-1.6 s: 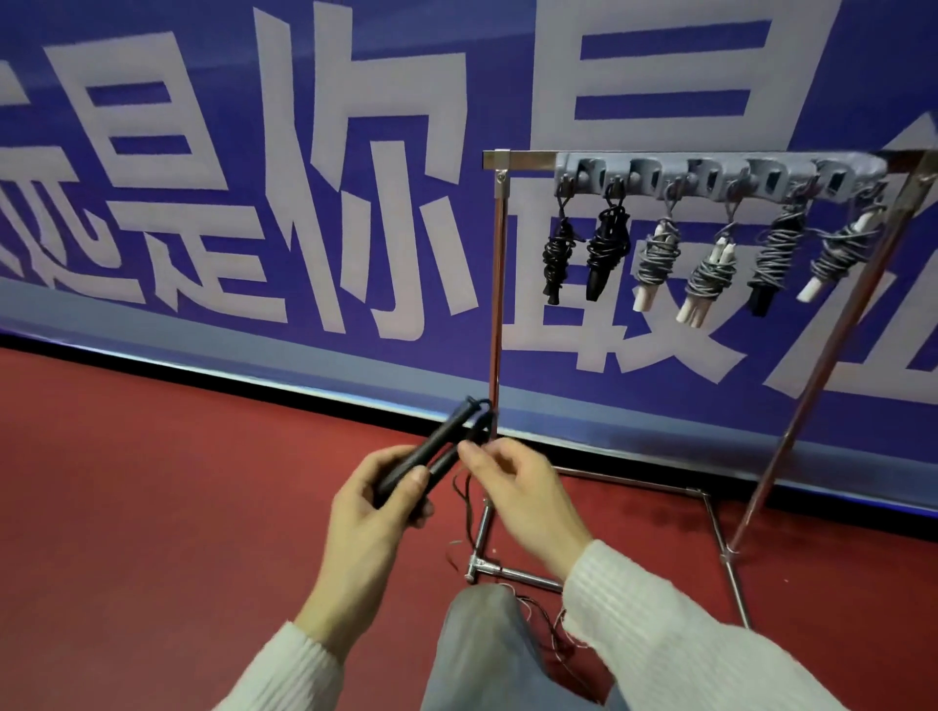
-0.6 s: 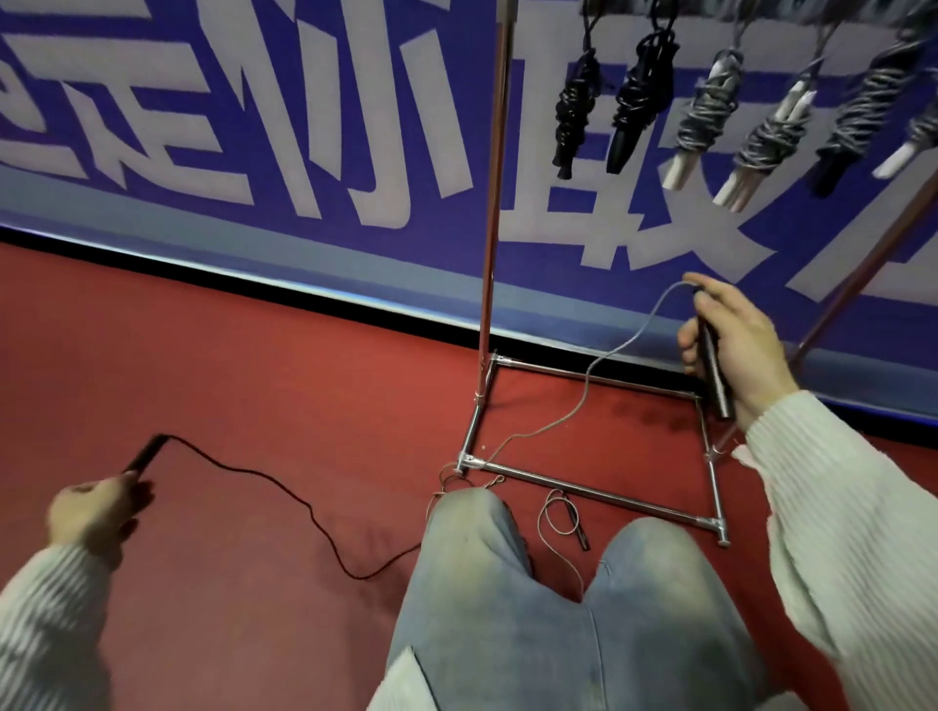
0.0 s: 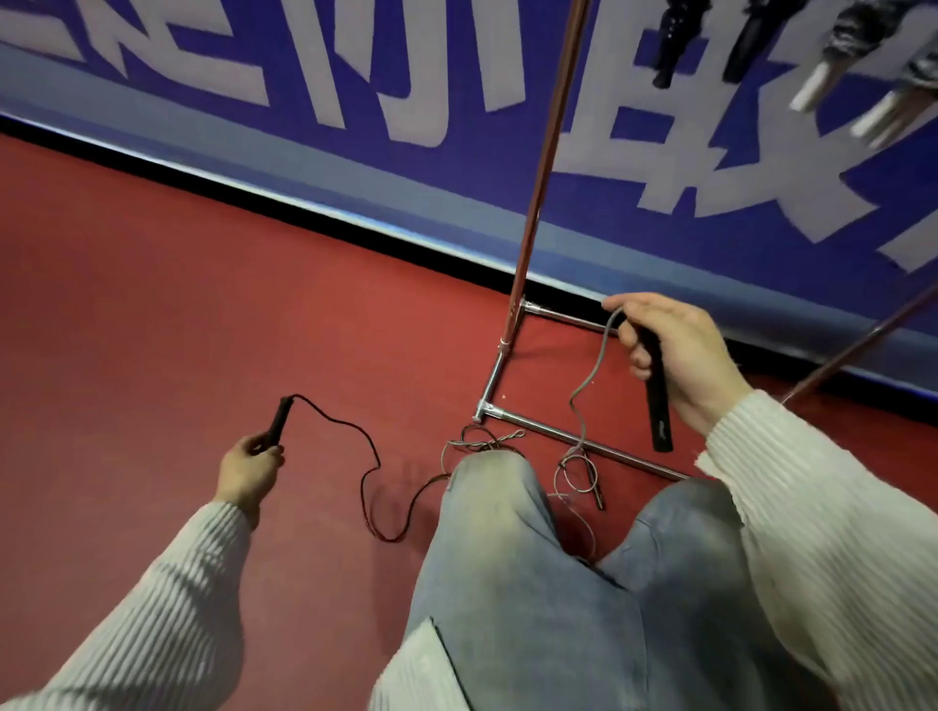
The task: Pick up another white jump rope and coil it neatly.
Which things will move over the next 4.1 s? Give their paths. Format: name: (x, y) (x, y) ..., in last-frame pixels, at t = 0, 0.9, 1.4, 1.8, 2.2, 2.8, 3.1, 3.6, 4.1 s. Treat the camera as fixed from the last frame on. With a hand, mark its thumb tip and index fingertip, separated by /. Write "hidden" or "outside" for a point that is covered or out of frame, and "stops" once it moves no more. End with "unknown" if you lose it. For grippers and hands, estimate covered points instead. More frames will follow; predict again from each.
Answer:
grey jump rope with black handles: (649, 367) (593, 374) (780, 272) (681, 342) (730, 193) outside (858, 184) outside (706, 353)
black jump rope: (330, 425) (336, 493) (336, 493) (336, 493) (571, 390) (304, 354) (381, 540) stops
left hand: (281, 457)/(271, 446) (619, 250)/(638, 273) (531, 374)/(543, 393) (763, 32)/(822, 56) (558, 339)/(563, 333) (206, 388)/(207, 384) (478, 391)/(471, 333) (659, 457)/(677, 433) (686, 259)/(717, 267)
right hand: (625, 309)/(601, 308) (538, 438)/(538, 422) (930, 69)/(874, 166) (569, 358)/(570, 349) (794, 24)/(774, 92) outside outside outside (637, 389)/(620, 358)

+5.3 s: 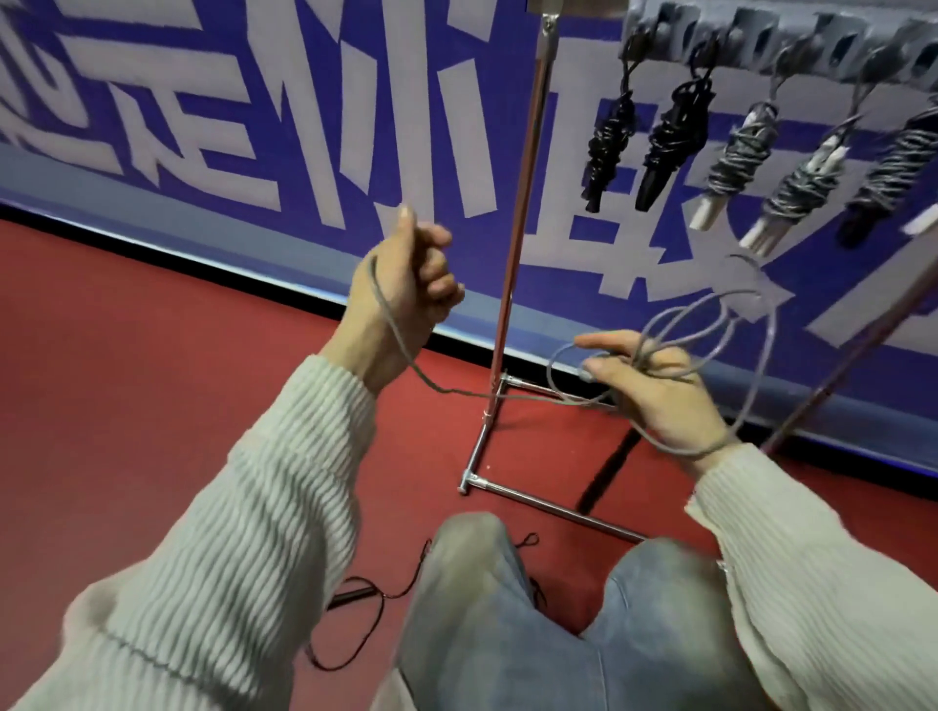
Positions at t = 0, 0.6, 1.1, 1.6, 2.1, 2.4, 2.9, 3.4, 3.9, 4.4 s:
grey jump rope with black handles: (645, 381) (502, 422) (596, 406) (581, 438) (409, 358) (562, 377) (630, 384) (656, 370) (656, 310) (828, 506)
left hand: (404, 211)/(440, 247) (447, 205)/(506, 249) (522, 481)/(510, 450) (565, 500)/(579, 503) (415, 304)/(453, 334) (621, 425)/(652, 383) (563, 438)/(612, 342) (645, 435)/(631, 421) (652, 313)/(656, 319) (814, 618)/(842, 565)
right hand: (589, 361)/(576, 348) (448, 436)/(454, 459) (617, 311)/(614, 364) (647, 330)/(633, 360) (673, 500)/(656, 482) (538, 454)/(539, 382) (590, 379)/(597, 393) (692, 365)/(696, 372) (665, 469)/(628, 462) (722, 398)/(727, 420)

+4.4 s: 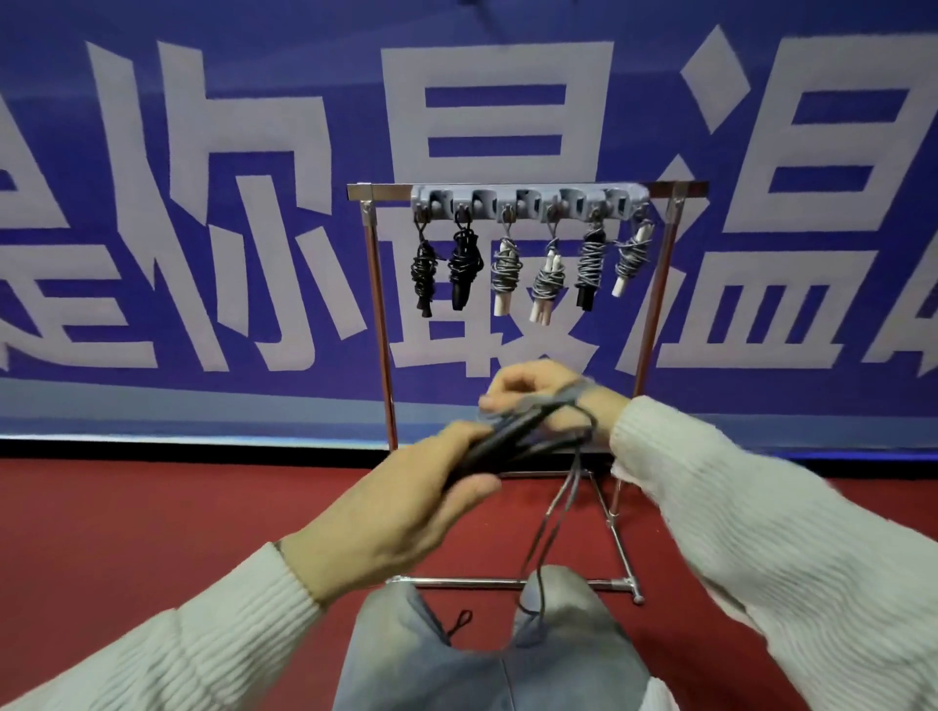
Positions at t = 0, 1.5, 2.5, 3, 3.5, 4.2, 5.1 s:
grey jump rope with black handles: (520, 437) (400, 395) (500, 589) (481, 563) (474, 568) (408, 432) (390, 443)
left hand: (496, 478)/(503, 450) (372, 386)/(394, 409) (470, 564)/(470, 565) (466, 544)/(461, 540) (468, 549)/(455, 547) (390, 440)/(390, 451) (390, 438)/(405, 450)
right hand: (478, 403)/(486, 415) (462, 503)/(455, 513) (487, 483)/(496, 475) (490, 472)/(497, 475) (483, 498)/(499, 507) (474, 551)/(480, 557) (472, 517)/(459, 515)

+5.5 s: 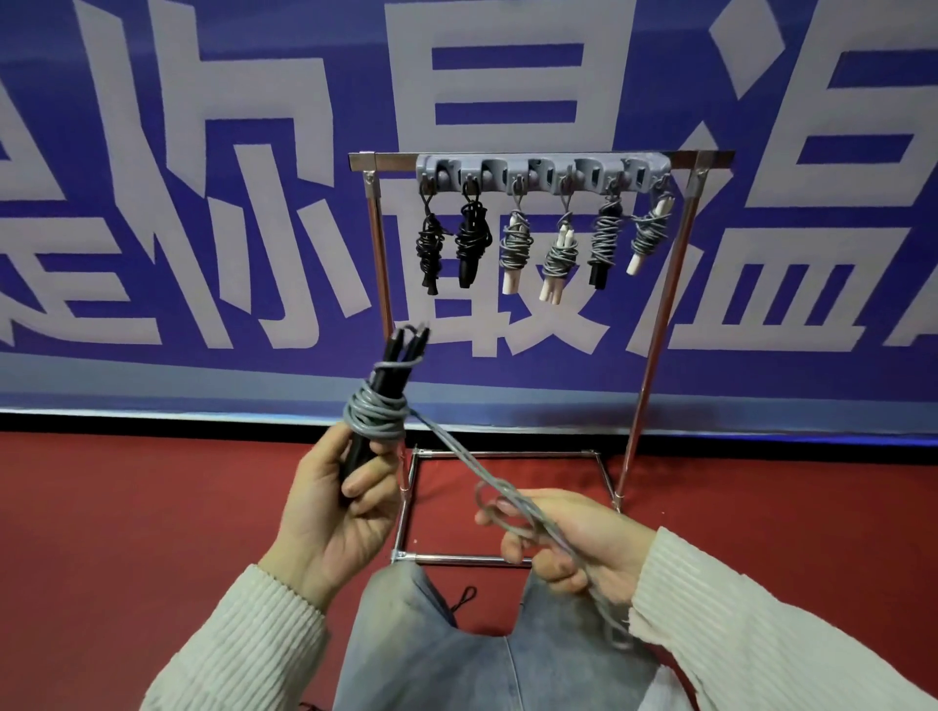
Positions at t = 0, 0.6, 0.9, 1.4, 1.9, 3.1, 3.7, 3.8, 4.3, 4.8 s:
grey jump rope with black handles: (378, 409) (406, 406) (421, 403) (392, 395) (339, 359) (312, 358) (504, 541) (436, 437) (504, 522) (535, 446)
left hand: (376, 413)/(381, 426) (404, 416)/(408, 424) (411, 404)/(418, 421) (392, 402)/(400, 410) (333, 370)/(341, 376) (313, 366)/(313, 372) (517, 528)/(502, 523) (443, 429)/(446, 444) (502, 495)/(480, 499) (511, 467)/(507, 422)
right hand: (497, 501)/(480, 524) (489, 513)/(462, 487) (483, 459)/(489, 440) (501, 496)/(492, 505) (607, 457)/(604, 473) (575, 533)/(562, 536) (595, 405)/(604, 444) (557, 477)/(569, 522) (534, 486)/(535, 484) (527, 422)/(505, 435)

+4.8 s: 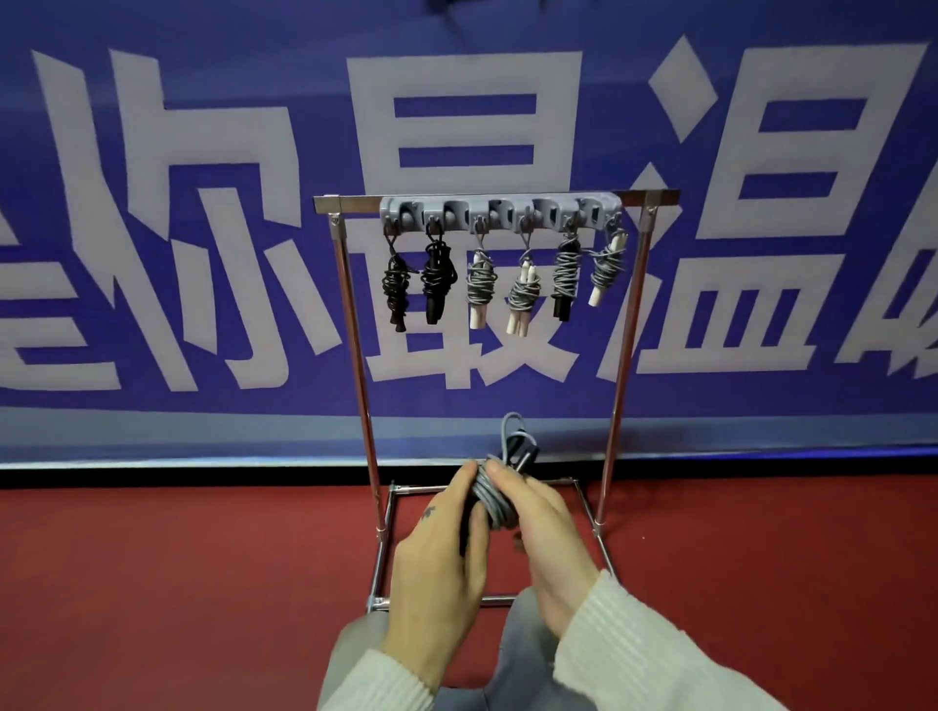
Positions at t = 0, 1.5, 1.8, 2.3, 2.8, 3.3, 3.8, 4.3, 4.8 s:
grey jump rope with black handles: (498, 487) (469, 549) (464, 553) (490, 541) (497, 562) (489, 552) (486, 549) (491, 559) (440, 362)
left hand: (475, 510)/(470, 463) (463, 537)/(473, 532) (458, 535)/(474, 524) (485, 555)/(483, 556) (514, 576)/(490, 557) (491, 566)/(485, 549) (513, 545)/(486, 536) (480, 490)/(508, 490) (445, 281)/(445, 273)
right hand: (489, 463)/(469, 476) (484, 540)/(473, 529) (478, 539)/(476, 530) (485, 560)/(472, 500) (493, 563)/(493, 542) (499, 549)/(483, 529) (500, 522)/(499, 524) (493, 454)/(492, 460) (435, 271)/(432, 276)

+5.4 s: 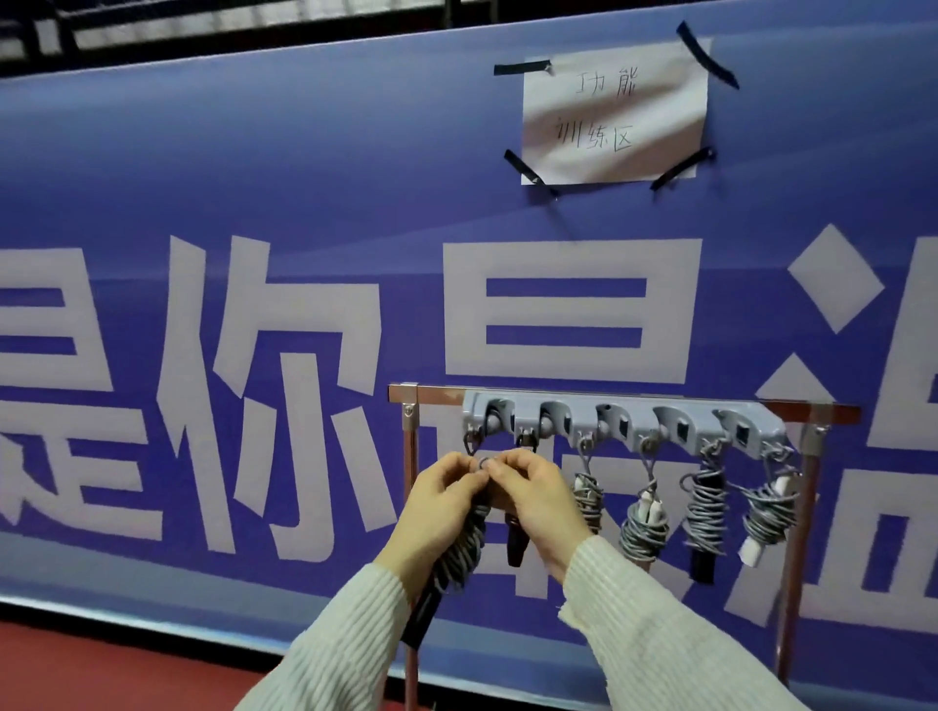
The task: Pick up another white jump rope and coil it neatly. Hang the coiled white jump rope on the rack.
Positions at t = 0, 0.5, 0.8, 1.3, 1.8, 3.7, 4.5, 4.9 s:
grey jump rope with black handles: (459, 554) (461, 500) (458, 506) (475, 494) (472, 502) hidden hidden hidden
left hand: (483, 468)/(490, 480) (459, 424)/(466, 434) (464, 437)/(465, 437) (460, 464)/(467, 460) (424, 492)/(432, 493) outside outside outside
right hand: (489, 462)/(478, 466) (484, 418)/(483, 419) (484, 432)/(474, 430) (487, 480)/(479, 451) (475, 518)/(470, 517) outside outside outside

